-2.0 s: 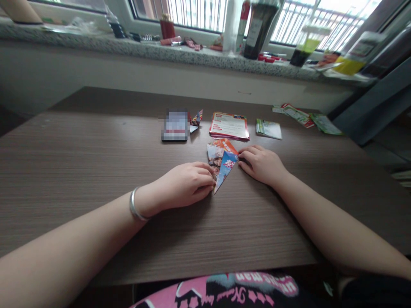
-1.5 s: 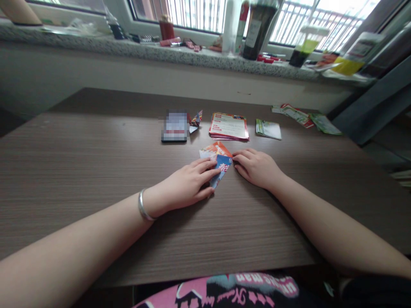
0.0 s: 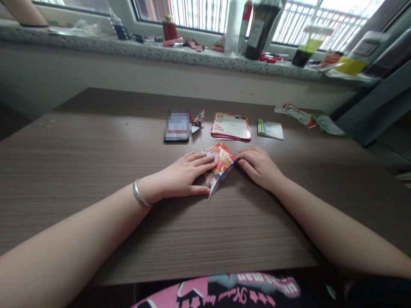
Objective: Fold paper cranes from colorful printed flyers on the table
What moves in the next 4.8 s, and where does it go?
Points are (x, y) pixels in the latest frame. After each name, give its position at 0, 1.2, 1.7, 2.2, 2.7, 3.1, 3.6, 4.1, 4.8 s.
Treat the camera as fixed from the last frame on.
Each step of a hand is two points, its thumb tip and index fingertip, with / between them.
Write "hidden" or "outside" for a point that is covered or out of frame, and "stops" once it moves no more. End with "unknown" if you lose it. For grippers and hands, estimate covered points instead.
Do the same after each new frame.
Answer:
left hand: (210, 193)/(218, 164) (210, 173)/(212, 155) (203, 158)/(206, 141) (204, 160)/(210, 156) (206, 174)/(219, 167) (204, 178)/(214, 167) (202, 171)/(202, 168) (197, 167)/(195, 171) (204, 162)/(192, 168)
right hand: (239, 161)/(233, 163) (229, 183)/(218, 176) (230, 180)/(220, 167) (233, 172)/(225, 161) (234, 171)/(225, 163) (244, 172)/(228, 163) (243, 167)/(234, 163) (245, 168)/(240, 169) (242, 164)/(246, 171)

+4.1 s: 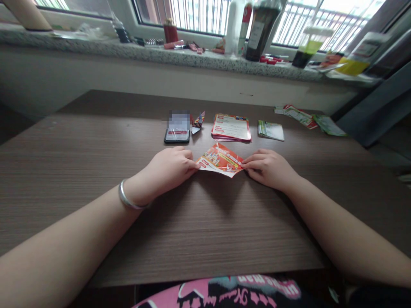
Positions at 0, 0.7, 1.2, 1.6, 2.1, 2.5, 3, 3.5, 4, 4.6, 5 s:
left hand: (197, 168)/(195, 172) (204, 163)/(192, 169) (204, 164)/(192, 164) (203, 164)/(191, 163) (208, 174)/(222, 170) (206, 174)/(213, 171) (197, 173)/(193, 176) (193, 170)/(185, 176) (192, 167)/(180, 172) (196, 165)/(199, 159) (198, 162)/(200, 161)
right hand: (246, 169)/(241, 170) (243, 165)/(247, 172) (236, 164)/(248, 170) (236, 165)/(242, 163) (234, 172)/(221, 171) (236, 171)/(228, 172) (245, 169)/(242, 173) (253, 170)/(251, 173) (256, 170)/(255, 172) (245, 167)/(239, 163) (247, 166)/(240, 164)

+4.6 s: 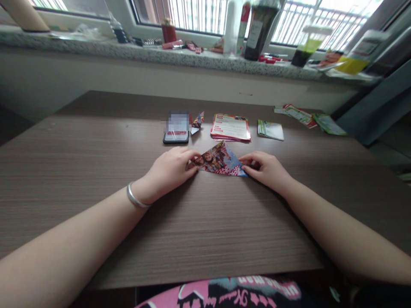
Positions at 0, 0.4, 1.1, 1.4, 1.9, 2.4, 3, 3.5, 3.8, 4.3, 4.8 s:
orange and blue folded flyer: (221, 161) (220, 159) (217, 165) (217, 167) (217, 168) (216, 168) (216, 165) stops
left hand: (197, 166)/(199, 159) (198, 163)/(200, 162) (211, 189)/(216, 173) (209, 193)/(214, 177) (210, 184)/(205, 183) (210, 182)/(213, 185) (216, 199)/(225, 182) (216, 194)/(210, 186) (213, 175)/(209, 179) (209, 170)/(204, 177) (206, 170)/(200, 173)
right hand: (244, 167)/(238, 163) (246, 166)/(240, 164) (237, 177)/(234, 177) (236, 179)/(234, 179) (235, 180)/(234, 180) (235, 180)/(233, 180) (234, 177)/(233, 179) (233, 175)/(234, 178) (231, 178)/(231, 180) (233, 177)/(230, 175) (232, 176)/(227, 176)

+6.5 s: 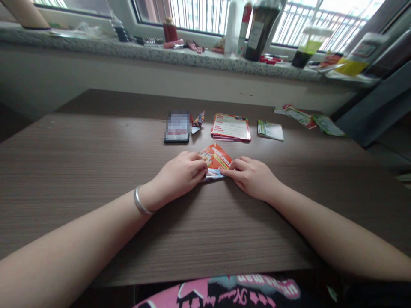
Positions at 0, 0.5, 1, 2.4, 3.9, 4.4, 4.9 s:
orange and blue folded flyer: (215, 163) (212, 159) (211, 157) stops
left hand: (206, 171)/(205, 172) (207, 178)/(212, 171) (206, 175)/(209, 171) (208, 175)/(213, 168) (215, 184)/(220, 171) stops
right hand: (231, 176)/(220, 173) (231, 173)/(222, 169) (231, 169)/(224, 168) (231, 169)/(223, 168) (231, 172)/(225, 173) (233, 171)/(229, 174) (236, 169)/(234, 173)

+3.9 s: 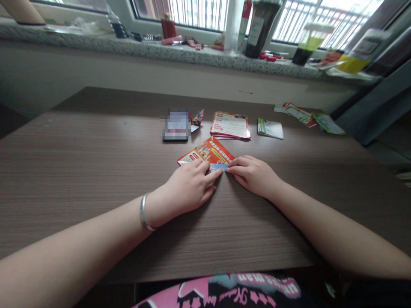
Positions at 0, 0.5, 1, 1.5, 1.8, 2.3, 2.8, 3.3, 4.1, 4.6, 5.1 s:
left hand: (216, 185)/(221, 172) (215, 186)/(221, 172) (215, 186)/(221, 173) (215, 187)/(221, 173) (214, 187)/(220, 173) (215, 187)/(221, 173) (216, 187)/(224, 171) (217, 187)/(224, 173) (203, 183)/(214, 181) unknown
right hand: (233, 173)/(226, 173) (234, 172)/(231, 174) (237, 170)/(236, 173) (245, 168)/(242, 170) (249, 169)/(245, 170) (239, 172)/(232, 172) (232, 177)/(225, 176) (233, 175)/(228, 176) (235, 176)/(228, 177) (236, 176)/(230, 177) (233, 182)/(223, 178)

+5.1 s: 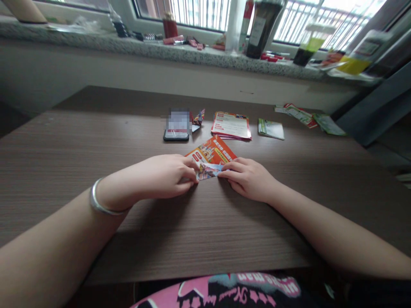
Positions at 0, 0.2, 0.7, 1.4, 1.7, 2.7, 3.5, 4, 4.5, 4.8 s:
orange and blue folded flyer: (211, 157) (214, 156) (215, 155) (217, 160) (216, 161) (212, 178) (220, 169) (221, 168) (222, 164) (226, 161)
left hand: (192, 182)/(198, 184) (198, 186)/(211, 175) (204, 187)/(215, 173) (192, 178)/(204, 179) (191, 174)/(200, 179) (205, 178)/(202, 173) (207, 187)/(216, 167) (207, 183)/(216, 165) (208, 180)/(216, 167) (208, 175)/(215, 173)
right hand: (229, 180)/(219, 176) (227, 180)/(215, 175) (227, 178)/(217, 173) (243, 175)/(238, 178) (249, 173)/(244, 178) (239, 169)/(228, 166) (231, 196)/(219, 179) (230, 199)/(216, 178) (231, 181)/(229, 182) (237, 172)/(238, 175)

